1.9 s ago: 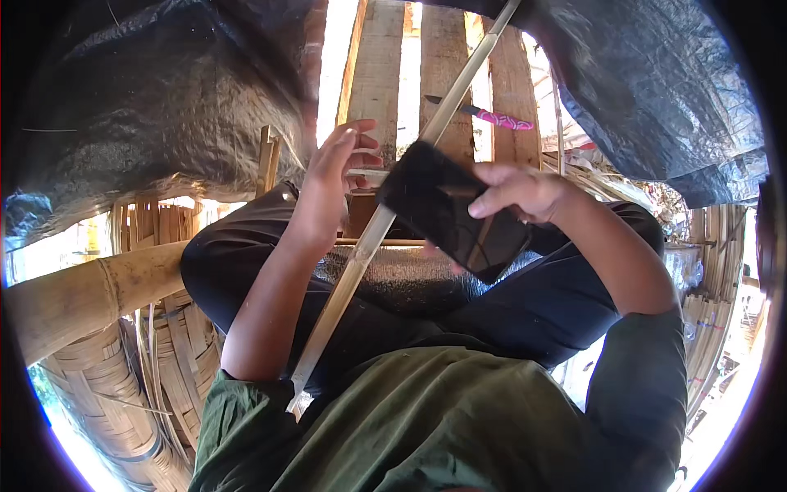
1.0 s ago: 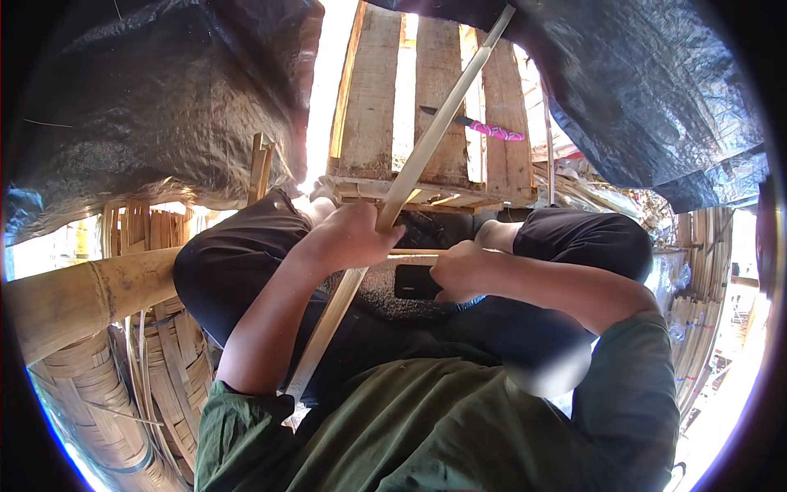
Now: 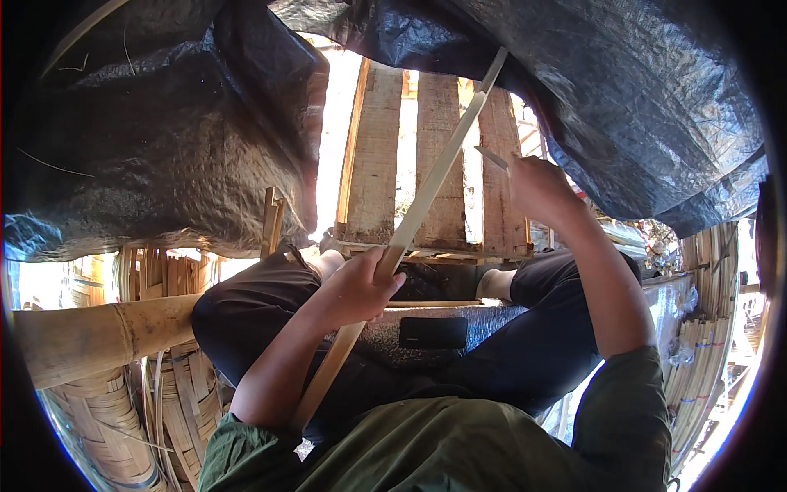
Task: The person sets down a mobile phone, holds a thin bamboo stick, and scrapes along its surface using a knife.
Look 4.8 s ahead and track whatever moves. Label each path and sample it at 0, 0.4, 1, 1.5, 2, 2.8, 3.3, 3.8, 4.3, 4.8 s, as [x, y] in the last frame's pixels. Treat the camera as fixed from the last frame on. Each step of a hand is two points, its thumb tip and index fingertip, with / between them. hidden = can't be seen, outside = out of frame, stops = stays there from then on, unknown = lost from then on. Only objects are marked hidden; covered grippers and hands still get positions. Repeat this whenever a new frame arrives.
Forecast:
thin bamboo stick: [393, 253] [389, 249] [391, 242] [380, 230] [379, 235] [377, 235] [378, 240] [371, 241] stops
pink-handled knife: [510, 170] [509, 156] [467, 154] [445, 168] [399, 208] [413, 200] [412, 203] [471, 163] [470, 207] [466, 211]
left hand: [399, 276]/[389, 272] [388, 258]/[378, 279] [383, 232]/[381, 258] [378, 230]/[368, 237] [384, 248]/[372, 253] [389, 253]/[378, 258] [386, 256]/[375, 261] [382, 249]/[371, 257] [376, 239]/[366, 248] [379, 240]/[366, 252]
right hand: [519, 180]/[519, 173] [515, 171]/[517, 162] [470, 168]/[479, 168] [443, 178]/[453, 182] [408, 214]/[421, 212] [423, 205]/[434, 200] [419, 205]/[435, 199] [473, 176]/[480, 175] [490, 225]/[486, 210] [441, 349]/[434, 312]

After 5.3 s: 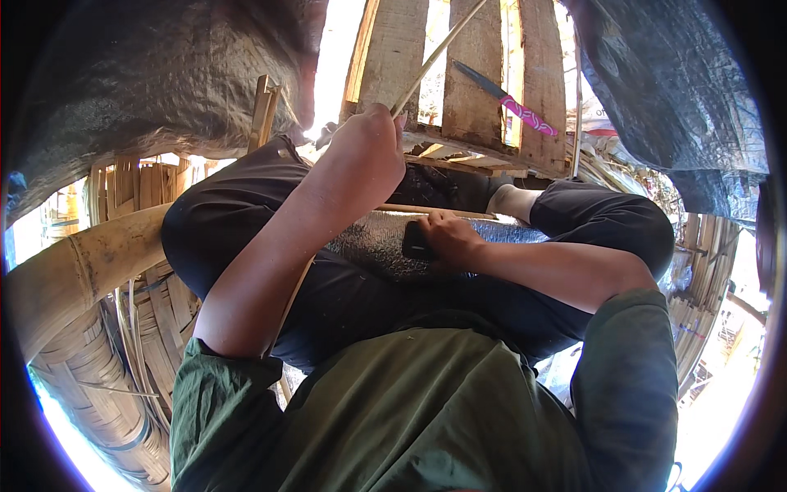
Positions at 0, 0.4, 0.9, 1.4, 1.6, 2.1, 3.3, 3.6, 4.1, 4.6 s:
black mobile phone: [428, 244] [422, 239] [422, 230] [420, 220] [417, 221] [416, 227] [411, 222] [409, 217] [405, 230] [404, 239]
right hand: [438, 261]/[430, 224] [428, 260]/[426, 219] [414, 234]/[412, 208] [413, 192]/[407, 215] [413, 192]/[404, 217] [417, 195]/[398, 213] [401, 208]/[400, 209] [400, 186]/[388, 206] [403, 249]/[397, 209] [413, 258]/[408, 221]

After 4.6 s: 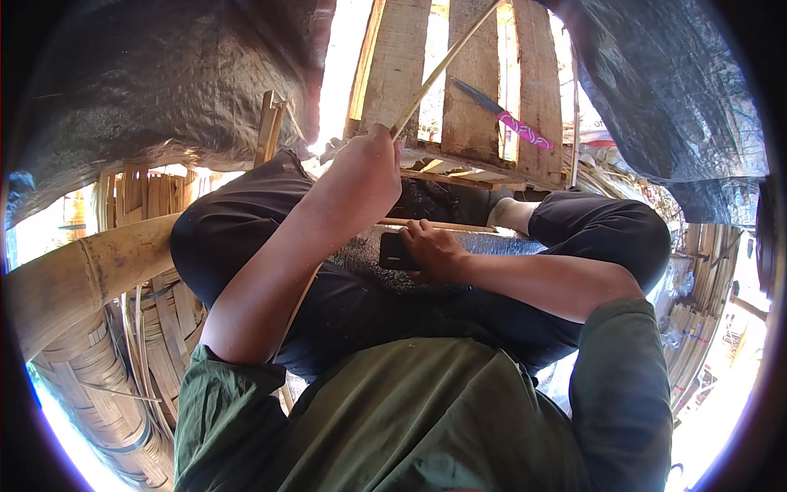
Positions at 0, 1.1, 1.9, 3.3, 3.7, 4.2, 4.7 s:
thin bamboo stick: [395, 132] [400, 134] [402, 137] [412, 148] [410, 154] [410, 148] [403, 146]
pink-handled knife: [503, 114] [508, 113] [530, 64] [441, 104] [437, 120] [447, 105] [439, 97]
left hand: [400, 144]/[380, 153] [402, 144]/[383, 154] [413, 158]/[397, 159] [412, 164]/[399, 167] [411, 167]/[393, 177] [412, 162]/[393, 174] [404, 165]/[387, 173]
right hand: [415, 272]/[411, 235] [502, 108]/[520, 100] [544, 81]/[541, 71] [449, 96]/[470, 118] [460, 95]/[479, 127] [458, 92]/[477, 120] [446, 92]/[467, 119]

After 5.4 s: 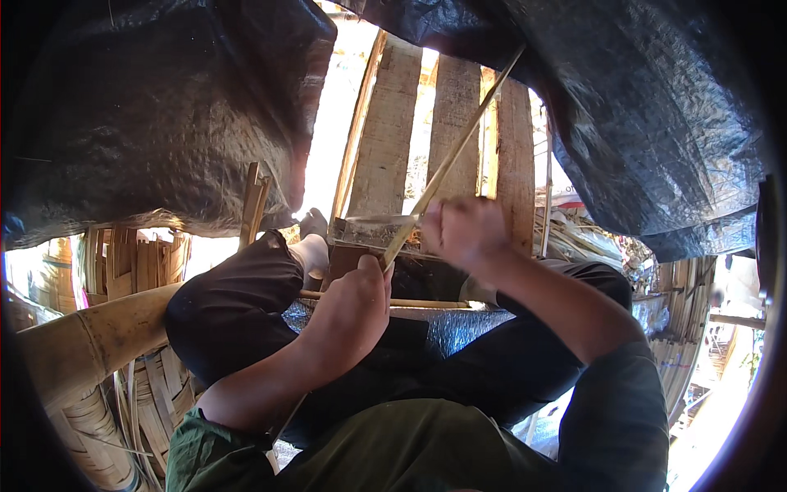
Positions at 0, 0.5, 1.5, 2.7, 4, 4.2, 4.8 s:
pink-handled knife: [418, 220] [457, 174] [434, 189] [433, 201] [441, 200] [435, 205] [452, 191]
left hand: [389, 271]/[370, 281] [390, 276]/[370, 286] [397, 264]/[386, 286] [389, 275]/[378, 287] [398, 272]/[383, 292] stops
right hand: [434, 199]/[452, 222] [471, 156]/[479, 186] [441, 188]/[452, 214] [454, 179]/[467, 207] [447, 186]/[464, 207] [451, 187]/[466, 210] [462, 179]/[473, 202]

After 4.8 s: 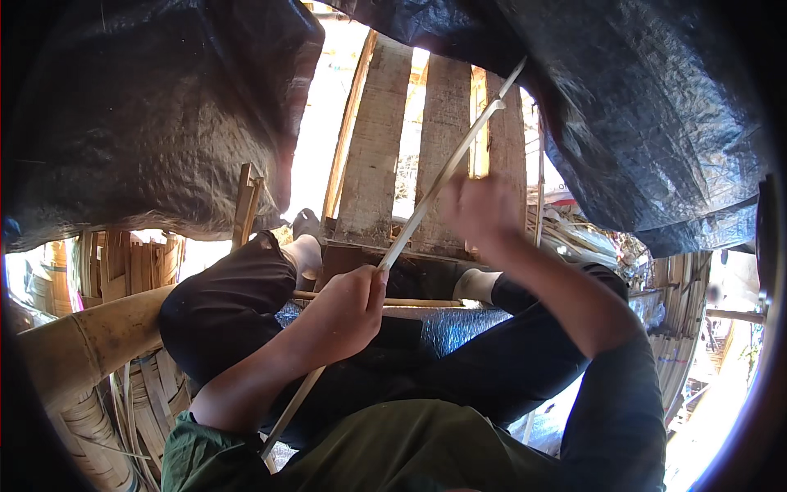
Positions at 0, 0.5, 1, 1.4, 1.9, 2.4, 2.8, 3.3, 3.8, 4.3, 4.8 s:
thin bamboo stick: [385, 264] [388, 265] [387, 270] [387, 267] [385, 272] [384, 271] [382, 274] [377, 275] [377, 272] [372, 267] [356, 241]
pink-handled knife: [441, 191] [442, 187] [437, 205] [456, 166] [425, 225] [448, 184] [420, 221] [441, 201] [460, 168] [444, 188] [420, 293]
left hand: [385, 273]/[373, 292] [396, 272]/[386, 303] [392, 274]/[381, 302] [389, 274]/[376, 299] [386, 275]/[372, 299] [385, 278]/[374, 299] [384, 282]/[370, 298] [379, 290]/[362, 296] [381, 286]/[362, 293] [380, 276]/[366, 282] [363, 249]/[345, 253]
right hand: [451, 179]/[463, 201] [440, 197]/[455, 223] [446, 192]/[461, 219] [449, 172]/[463, 197] [439, 201]/[456, 225] [451, 178]/[469, 207] [439, 196]/[455, 222] [455, 183]/[468, 212] [457, 159]/[471, 190] [417, 189]/[455, 223] [425, 315]/[444, 311]

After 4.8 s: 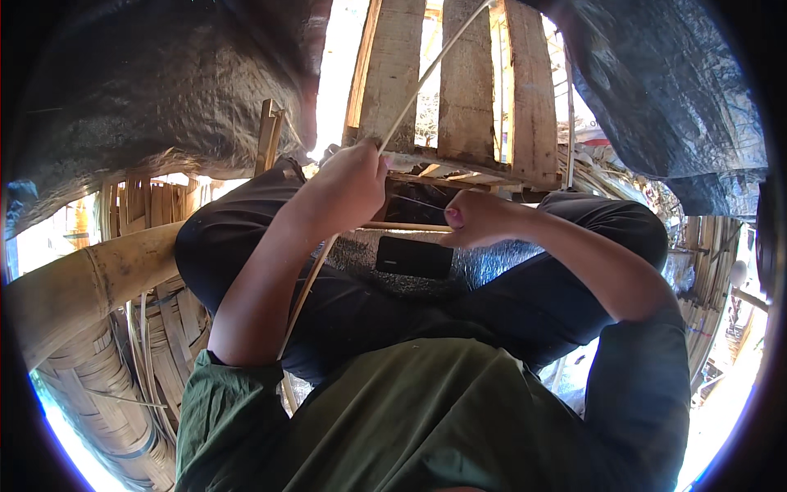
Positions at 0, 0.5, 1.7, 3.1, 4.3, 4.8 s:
black mobile phone: [414, 258] [408, 255] [403, 251] stops
thin bamboo stick: [381, 149] [389, 148] [392, 148] stops
pink-handled knife: [450, 212] [417, 258] [406, 257] [404, 256] [403, 257] [405, 249]
left hand: [388, 156]/[370, 164] [393, 157]/[375, 166] [396, 162]/[380, 166] [398, 163]/[383, 169] stops
right hand: [456, 235]/[476, 231] [418, 277]/[423, 260] [412, 274]/[415, 256] [411, 273]/[412, 249] stops

